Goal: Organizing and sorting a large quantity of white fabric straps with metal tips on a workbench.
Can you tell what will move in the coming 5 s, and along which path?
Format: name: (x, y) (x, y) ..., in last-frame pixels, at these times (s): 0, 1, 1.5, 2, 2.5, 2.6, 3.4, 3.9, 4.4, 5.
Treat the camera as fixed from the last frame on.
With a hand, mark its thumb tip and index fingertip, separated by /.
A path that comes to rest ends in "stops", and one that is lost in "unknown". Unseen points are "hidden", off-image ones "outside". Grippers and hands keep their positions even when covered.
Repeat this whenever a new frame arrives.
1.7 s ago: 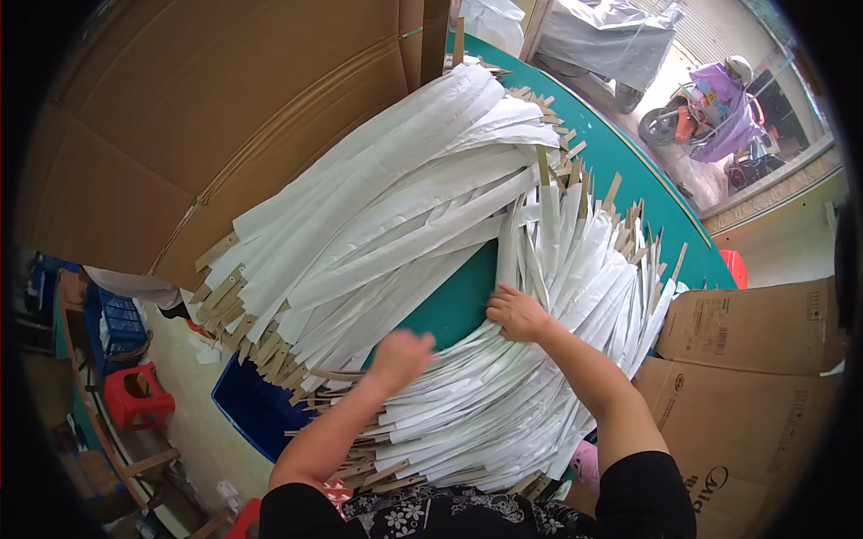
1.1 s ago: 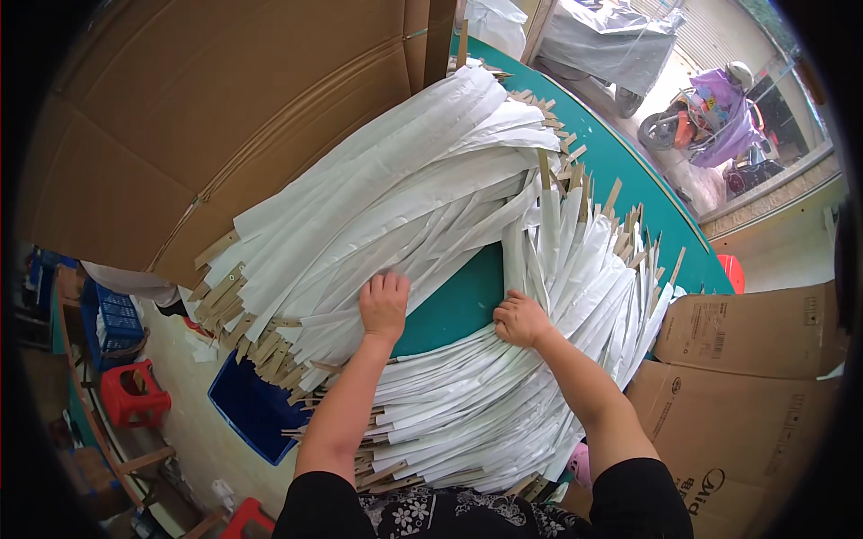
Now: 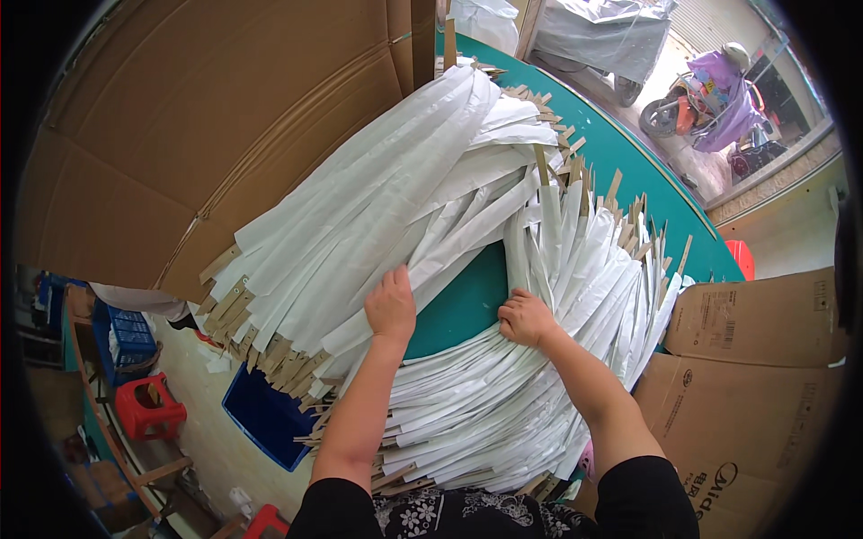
large bundle of white straps: (553, 371) (553, 371) (553, 371) (553, 371) (561, 349) (551, 357) (590, 382) (583, 381) (580, 391) (581, 396)
small bunch of white straps: (421, 276) (499, 341) hidden hidden hidden hidden hidden hidden hidden hidden
few white straps: hidden (417, 240) (423, 237) (486, 309) (505, 298) (506, 309) hidden hidden hidden hidden
left hand: (401, 286)/(399, 271) (465, 369)/(457, 343) (391, 282)/(388, 266) (474, 336)/(466, 321) (479, 367)/(463, 360) (474, 373)/(452, 369) (523, 475)/(508, 425) (493, 496)/(459, 442) (497, 506)/(471, 455) (444, 457)/(446, 425)
right hand: (504, 321)/(508, 321) (511, 303)/(523, 296) (514, 301)/(521, 296) (513, 300)/(519, 295) (493, 285)/(499, 283) (511, 284)/(516, 275) (605, 328)/(608, 323) (601, 313)/(603, 293) (459, 449)/(481, 449) (475, 454)/(487, 451)

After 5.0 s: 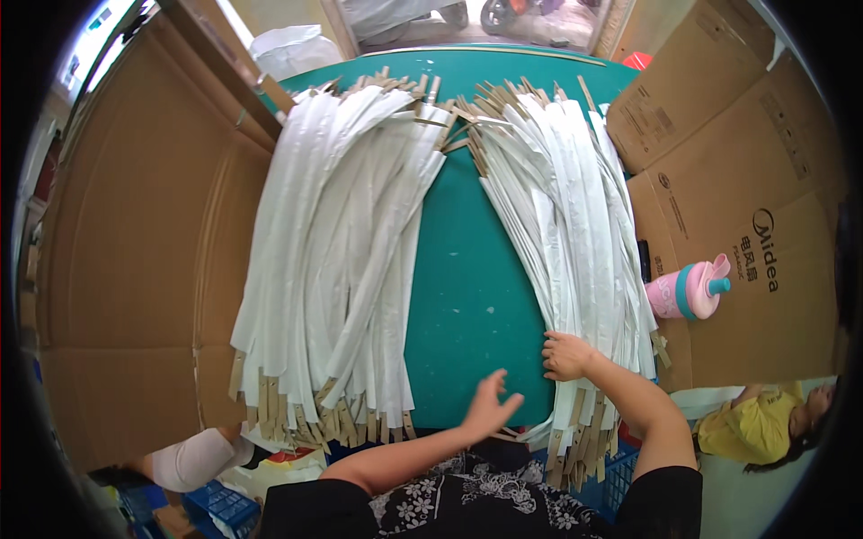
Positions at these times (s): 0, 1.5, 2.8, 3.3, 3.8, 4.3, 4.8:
large bundle of white straps: (583, 263) (542, 225) stops
white fabric strap: (378, 256) (445, 259) (460, 251) stops
small bunch of white straps: hidden hidden (453, 261) (413, 257) (395, 250) (381, 260) (385, 259)
left hand: (519, 397)/(500, 371) (481, 377)/(468, 359) (382, 343)/(368, 339) (343, 325)/(319, 320) (351, 337)/(340, 324) (381, 340)/(374, 323) (351, 338)/(337, 332)
right hand: (545, 378)/(554, 368) (462, 305)/(451, 299) (457, 271)/(447, 265) (418, 273)/(406, 274) (400, 260)/(367, 266) (392, 264)/(362, 274) (390, 269)/(387, 271)

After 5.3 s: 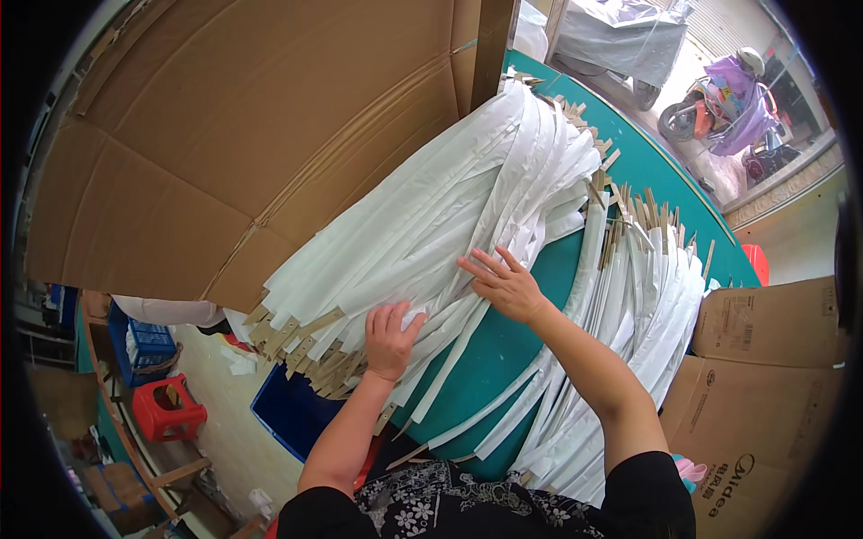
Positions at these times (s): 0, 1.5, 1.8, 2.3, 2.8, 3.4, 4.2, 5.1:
small bunch of white straps: (483, 276) (523, 316) (536, 315) (590, 334) (592, 345) hidden hidden hidden
bunch of white straps: hidden hidden hidden hidden (435, 232) (413, 252) (403, 249) (423, 265)
left hand: (411, 324)/(421, 315) (471, 377)/(466, 333) (466, 408)/(473, 380) (517, 455)/(515, 422) (493, 394)/(487, 371) (375, 292)/(360, 284) (367, 295)/(354, 285) (361, 298)/(350, 287)
right hand: (481, 286)/(483, 289) (514, 337)/(510, 320) (518, 302)/(535, 296) (597, 307)/(601, 297) (570, 333)/(579, 330) (434, 271)/(429, 253) (400, 263)/(396, 258) (421, 274)/(416, 269)

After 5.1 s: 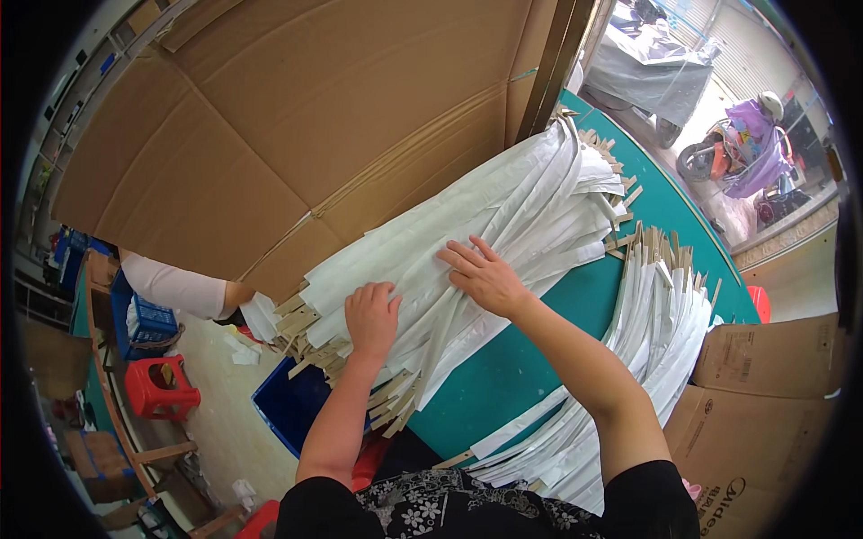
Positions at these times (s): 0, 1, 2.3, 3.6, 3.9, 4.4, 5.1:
bunch of white straps: (458, 276) (462, 279) (465, 282) (470, 283) (469, 285) (475, 281) (482, 283)
left hand: (397, 301)/(388, 289) (382, 283)/(368, 263) (413, 316)/(403, 306) (411, 305)/(403, 286) (414, 298)/(408, 283) (422, 282)/(411, 265) (441, 323)/(435, 302)
right hand: (460, 284)/(455, 279) (460, 284)/(453, 281) (463, 286)/(456, 283) (468, 283)/(438, 263) (467, 277)/(440, 254) (469, 287)/(463, 280) (482, 289)/(479, 283)

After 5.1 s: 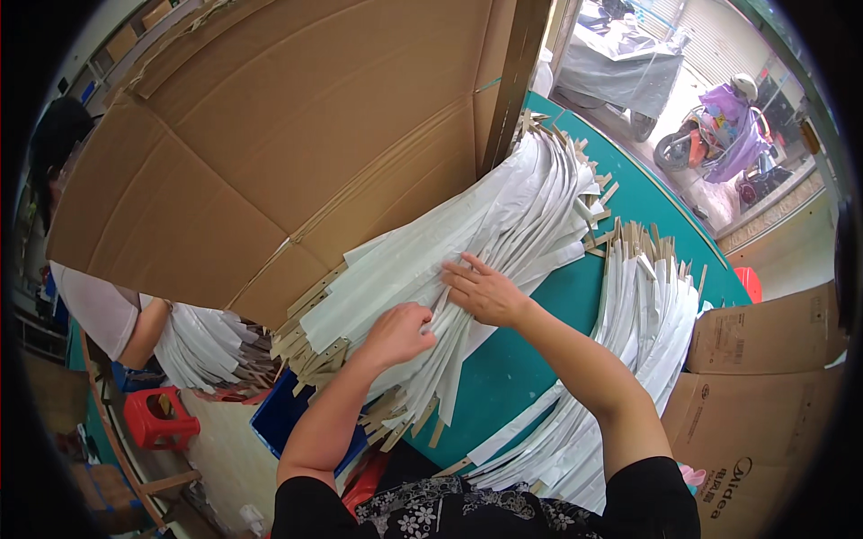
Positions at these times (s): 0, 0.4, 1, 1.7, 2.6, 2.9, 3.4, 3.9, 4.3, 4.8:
bunch of white straps: (461, 294) (522, 332) (561, 367) (579, 360) hidden hidden hidden hidden hidden hidden
bunch of white straps: hidden hidden hidden (459, 259) (447, 261) (448, 267) (466, 276) (476, 270) stops
left hand: (424, 337)/(416, 317) (484, 392)/(480, 366) (520, 449)/(518, 427) (417, 307)/(398, 285) (401, 300)/(390, 281) (395, 290)/(382, 276) (402, 297)/(392, 284) (392, 283)/(378, 263) (392, 281)/(380, 268) (409, 297)/(396, 270)
right hand: (461, 300)/(457, 295) (502, 355)/(499, 337) (536, 339)/(540, 330) (550, 334)/(556, 327) (457, 264)/(441, 258) (460, 272)/(448, 268) (472, 284)/(455, 279) (481, 275)/(472, 271) (477, 267)/(468, 265) (478, 273)/(456, 267)

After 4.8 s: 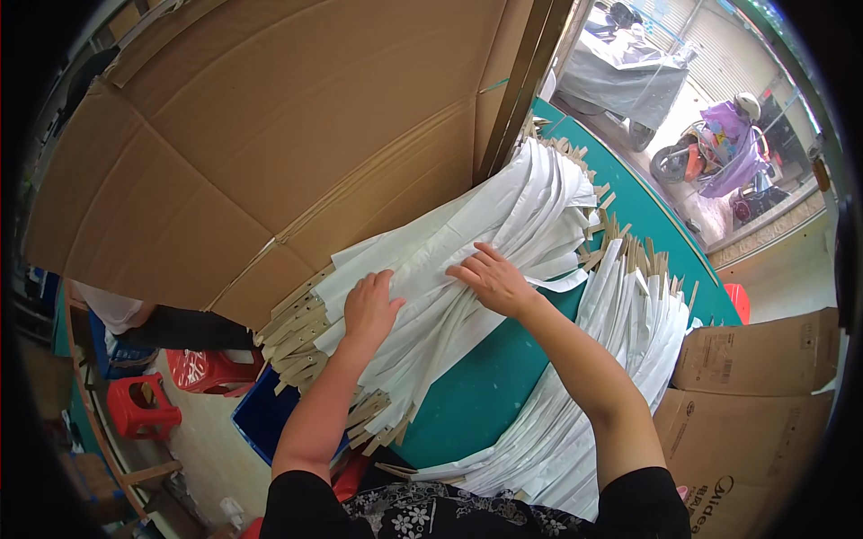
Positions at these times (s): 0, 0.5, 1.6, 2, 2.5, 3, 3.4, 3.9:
bunch of white straps: (472, 283) (484, 290) (502, 303) (494, 304) (497, 311) stops
left hand: (401, 301)/(389, 273) (416, 296)/(405, 269) (428, 302)/(424, 283) (434, 322)/(436, 295) (450, 340)/(454, 314) (445, 333)/(444, 323) (428, 299)/(420, 283) (407, 266)/(391, 239)
right hand: (473, 281)/(451, 274) (487, 291)/(477, 288) (499, 305)/(491, 304) (490, 309)/(485, 306) (502, 316)/(484, 308) (493, 312)/(488, 311) stops

